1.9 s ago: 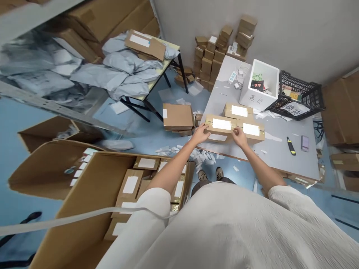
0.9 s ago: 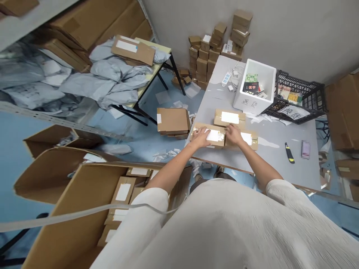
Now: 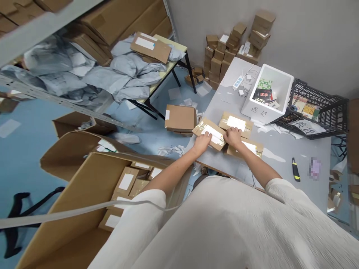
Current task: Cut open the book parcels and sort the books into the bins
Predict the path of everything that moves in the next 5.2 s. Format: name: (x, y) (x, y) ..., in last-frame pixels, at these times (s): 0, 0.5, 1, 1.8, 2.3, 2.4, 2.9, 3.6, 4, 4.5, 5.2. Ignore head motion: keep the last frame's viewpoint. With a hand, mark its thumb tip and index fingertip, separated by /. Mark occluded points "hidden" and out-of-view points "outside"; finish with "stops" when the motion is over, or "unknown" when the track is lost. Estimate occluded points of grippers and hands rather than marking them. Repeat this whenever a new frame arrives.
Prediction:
cardboard parcel with a plain broad face: (210, 134) (216, 129) (222, 128) (213, 124) (212, 123) (212, 124) (210, 123) (209, 121) stops
thick cardboard parcel with white labels: (236, 124) (236, 124) (236, 124) (236, 124) (236, 124) (236, 124) (236, 124) (248, 126) (248, 125) (244, 126) (238, 124)
left hand: (208, 143)/(211, 138) (208, 135)/(210, 134) (213, 131)/(215, 131) (214, 134)/(210, 127) (201, 127)/(204, 124) (201, 127)/(203, 124) (203, 132)/(206, 125) (230, 134)/(233, 129) (245, 138)/(248, 134) (241, 140)/(242, 138) (237, 134)/(231, 129)
right hand: (224, 134)/(225, 135) (228, 135)/(229, 137) (229, 138)/(230, 142) (219, 134)/(218, 130) (214, 136)/(218, 129) (215, 136)/(218, 129) (213, 137)/(214, 130) (242, 134)/(241, 130) (255, 136)/(259, 128) (250, 137)/(254, 133) (241, 137)/(240, 134)

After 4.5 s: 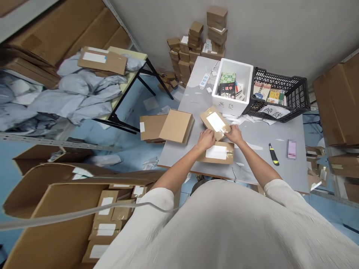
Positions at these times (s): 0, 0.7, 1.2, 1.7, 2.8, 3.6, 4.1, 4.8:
thick cardboard parcel with white labels: (215, 123) (205, 123) (202, 122) (201, 126) stops
slim labelled cardboard parcel with yellow tape: (216, 153) (216, 153) (216, 153) (216, 153) (216, 153) (237, 149) (239, 138) (222, 133)
left hand: (214, 137)/(216, 135) (208, 133)/(203, 129) (202, 133)/(202, 127) (191, 138)/(194, 131) (202, 145)/(205, 137) (222, 141)/(224, 138) (231, 151)/(232, 150) (195, 135)/(195, 127)
right hand: (225, 133)/(228, 127) (213, 134)/(212, 132) (208, 134)/(214, 131) (210, 136)/(214, 130) (217, 137)/(219, 132) (247, 135)/(247, 134) (246, 140)/(248, 133) (228, 139)/(231, 128)

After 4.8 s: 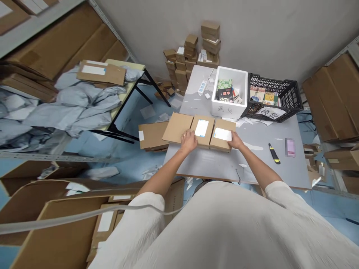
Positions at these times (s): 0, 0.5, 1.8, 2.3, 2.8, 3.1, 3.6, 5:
slim labelled cardboard parcel with yellow tape: (223, 135) (222, 134) (232, 135) (247, 135) (248, 142) (247, 142) (253, 141) (253, 142)
left hand: (197, 140)/(195, 132) (196, 141)/(193, 130) (222, 147)/(227, 141) (234, 143)/(235, 135) (236, 141)/(232, 132) (236, 134)/(231, 129) (241, 129)/(233, 126) (240, 136)/(236, 131)
right hand: (228, 142)/(231, 131) (228, 140)/(231, 129) (239, 132)/(240, 127) (253, 144)/(258, 144) (260, 145)/(261, 144) (258, 140)/(260, 136) (263, 135)/(263, 133) (262, 140)/(265, 135)

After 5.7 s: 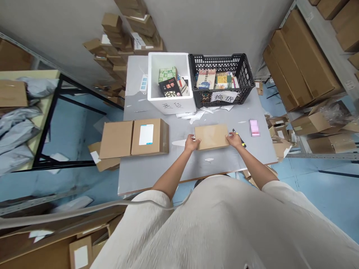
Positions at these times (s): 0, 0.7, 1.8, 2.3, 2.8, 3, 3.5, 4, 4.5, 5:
slim labelled cardboard parcel with yellow tape: (211, 137) (215, 134) (217, 128) (204, 128) (198, 129) (205, 129) (219, 128) (216, 126) (203, 127) (202, 132)
left hand: (200, 140)/(194, 136) (202, 130)/(194, 123) (217, 138)/(217, 128) (211, 129)/(210, 121) (189, 130)/(188, 123) (197, 131)/(196, 124) (213, 133)/(217, 126) (224, 134)/(224, 126) (201, 132)/(195, 122) (190, 140)/(186, 129)
right hand: (226, 136)/(228, 134) (229, 125)/(232, 123) (231, 129)/(229, 129) (215, 128)/(216, 123) (208, 131)/(214, 120) (215, 130)/(220, 119) (229, 130)/(231, 125) (229, 128)/(227, 126) (219, 132)/(221, 134) (217, 135)/(219, 133)

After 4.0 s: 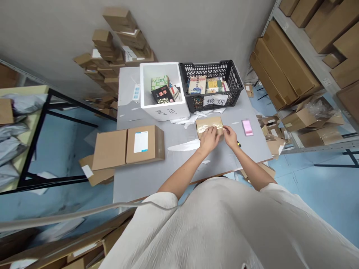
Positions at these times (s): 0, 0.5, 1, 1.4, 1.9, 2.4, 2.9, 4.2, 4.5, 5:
slim labelled cardboard parcel with yellow tape: (210, 128) (198, 130) (197, 135) (207, 136) (206, 135) stops
black and yellow utility knife: (238, 143) (238, 143) (238, 143) (238, 143) (233, 137) (231, 136) (234, 127) (195, 139) stops
left hand: (218, 135)/(217, 127) (195, 135)/(189, 126) (185, 144)/(181, 133) (195, 144)/(192, 135) (205, 147)/(209, 139) (206, 151)/(209, 142) (205, 151)/(209, 143) (199, 153)/(202, 142) stops
right hand: (222, 128)/(221, 127) (213, 134)/(216, 135) (211, 136)/(213, 134) (223, 135)/(225, 135) (235, 141)/(236, 138) (231, 143)/(232, 139) (235, 131)/(233, 130) (204, 137)/(204, 135) stops

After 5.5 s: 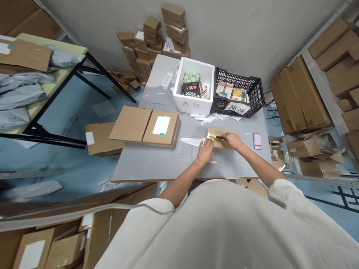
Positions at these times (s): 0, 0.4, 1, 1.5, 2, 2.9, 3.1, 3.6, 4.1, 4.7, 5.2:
black and yellow utility knife: (220, 137) (222, 137) (232, 138) (242, 138) (250, 140) (243, 140) (241, 139) (241, 142) (240, 147) (244, 144) (241, 144)
left hand: (211, 151)/(215, 141) (211, 150)/(214, 141) (212, 148)/(215, 140) (213, 145)/(214, 139) (221, 144)/(221, 137) (222, 148)/(224, 139) (221, 148)/(223, 140) (222, 148)/(223, 140) (222, 147)/(223, 139) (224, 138)/(225, 131) (224, 137)/(225, 132)
right hand: (223, 140)/(221, 139) (224, 140)/(223, 139) (235, 140)/(234, 140) (245, 140)/(243, 141) (251, 142)/(249, 142) (245, 142)/(243, 142) (244, 140)/(242, 141) (243, 144)/(244, 146) (240, 148)/(242, 151) (245, 146)/(242, 144) (242, 147)/(240, 142)

